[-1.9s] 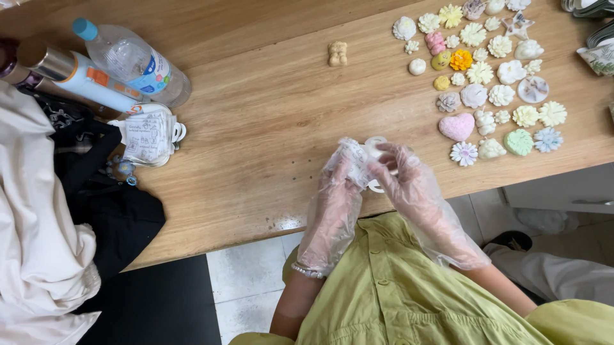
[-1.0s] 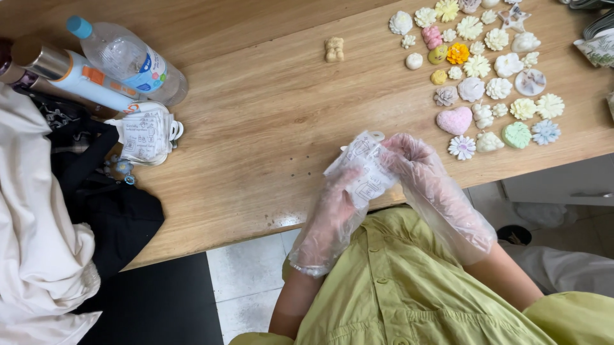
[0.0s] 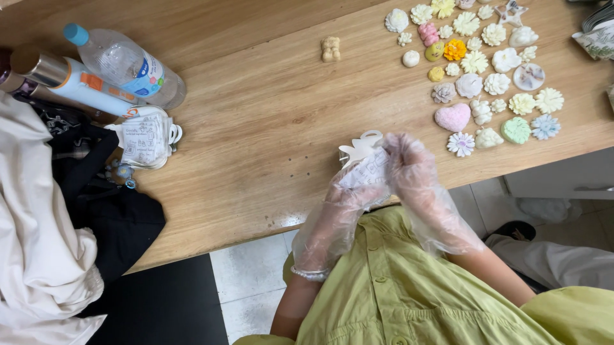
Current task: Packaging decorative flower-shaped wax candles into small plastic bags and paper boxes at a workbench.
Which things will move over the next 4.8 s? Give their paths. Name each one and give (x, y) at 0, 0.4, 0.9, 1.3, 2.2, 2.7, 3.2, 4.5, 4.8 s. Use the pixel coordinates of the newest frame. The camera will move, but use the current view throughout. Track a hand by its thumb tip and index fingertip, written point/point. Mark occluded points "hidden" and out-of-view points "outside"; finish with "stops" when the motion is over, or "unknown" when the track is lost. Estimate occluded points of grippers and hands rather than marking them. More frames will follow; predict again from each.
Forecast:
small clear plastic bag with handwritten label: (367, 171) (378, 169) (370, 176) (357, 176) (345, 184) (326, 181) (298, 179) (306, 180) (306, 179)
white flower-shaped wax candle: hidden hidden hidden (346, 162) (344, 176) (359, 179) (396, 143) (395, 133) (396, 143)
left hand: (379, 190)/(378, 164) (356, 185)/(364, 160) (320, 149)/(371, 153) (331, 153)/(350, 136) (362, 190)/(338, 151) (335, 193)/(316, 157) (278, 186)/(270, 152) (284, 186)/(280, 152) (284, 186)/(280, 150)
right hand: (388, 143)/(384, 144) (405, 122)/(394, 137) (367, 164)/(369, 162) (389, 186)/(393, 177) (355, 201)/(341, 181) (372, 187)/(355, 163) (410, 153)/(392, 121) (413, 137)/(394, 115) (421, 136)/(395, 120)

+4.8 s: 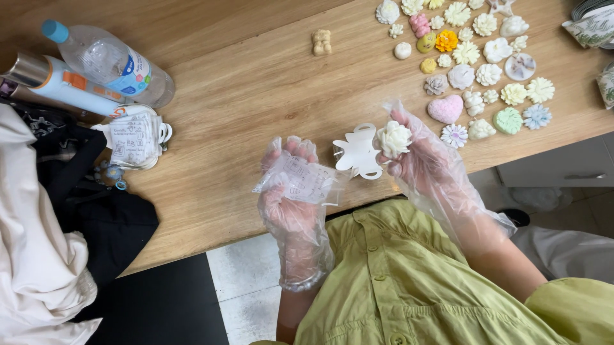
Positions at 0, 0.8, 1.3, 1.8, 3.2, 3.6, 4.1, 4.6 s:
small clear plastic bag with handwritten label: (301, 178) (305, 178) (330, 175) (431, 166) (398, 149) (432, 163) (425, 165) (417, 161)
white flower-shaped wax candle: (393, 139) (386, 146) (412, 139) (447, 121) (412, 79) stops
left hand: (279, 186)/(274, 149) (285, 186)/(280, 150) (311, 177)/(309, 142) (425, 153)/(434, 120) (383, 148)/(362, 118) (417, 143)/(390, 105) (395, 132)/(389, 130) (399, 133)/(398, 135)
right hand: (419, 131)/(391, 114) (393, 161)/(399, 118) (408, 160)/(446, 122) (447, 147)/(490, 101) (425, 72)/(428, 69) (427, 120)/(416, 118) (430, 126)/(431, 121) (423, 119)/(426, 120)

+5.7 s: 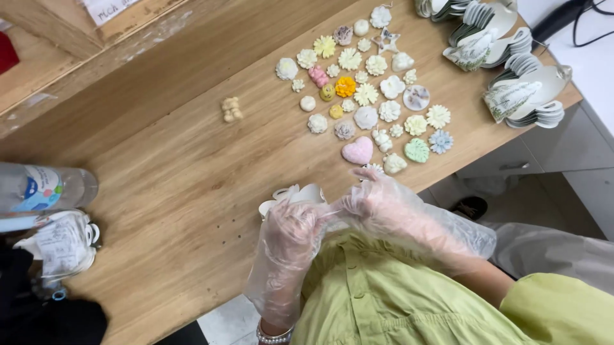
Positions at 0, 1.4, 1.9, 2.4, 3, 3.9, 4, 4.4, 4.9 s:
unfolded white paper box with leaf print: (296, 196) (296, 196) (307, 210) (313, 206) (335, 229) (427, 188) (438, 193) (479, 196) (502, 130)
left hand: (327, 218)/(319, 217) (268, 239)/(262, 234) (260, 265)/(245, 250) (282, 242)/(235, 215) (286, 214)/(286, 197) (429, 155)/(447, 131) (450, 153)/(472, 124) (515, 165)/(519, 119) (475, 135)/(479, 127)
right hand: (344, 220)/(330, 212) outside unknown

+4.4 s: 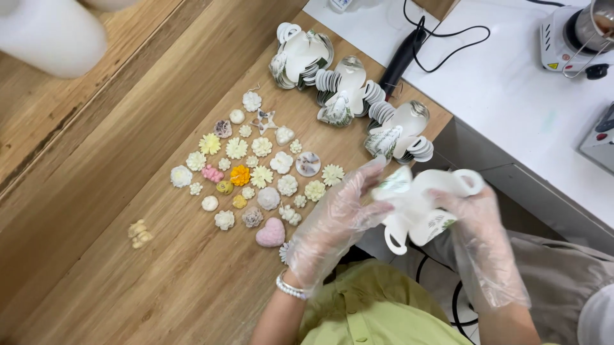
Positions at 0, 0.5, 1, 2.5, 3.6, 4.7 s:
unfolded white paper box with leaf print: (422, 204) (422, 133) (401, 132) (398, 133) hidden hidden
left hand: (390, 208)/(382, 163) (384, 161)/(386, 152) (368, 165)/(377, 152) (376, 173)/(385, 153) (276, 291)/(274, 286) outside
right hand: (434, 195)/(443, 176) (430, 116)/(441, 102) (409, 122)/(408, 104) (410, 117)/(401, 112) (246, 256)/(236, 259) (116, 288)/(125, 245)

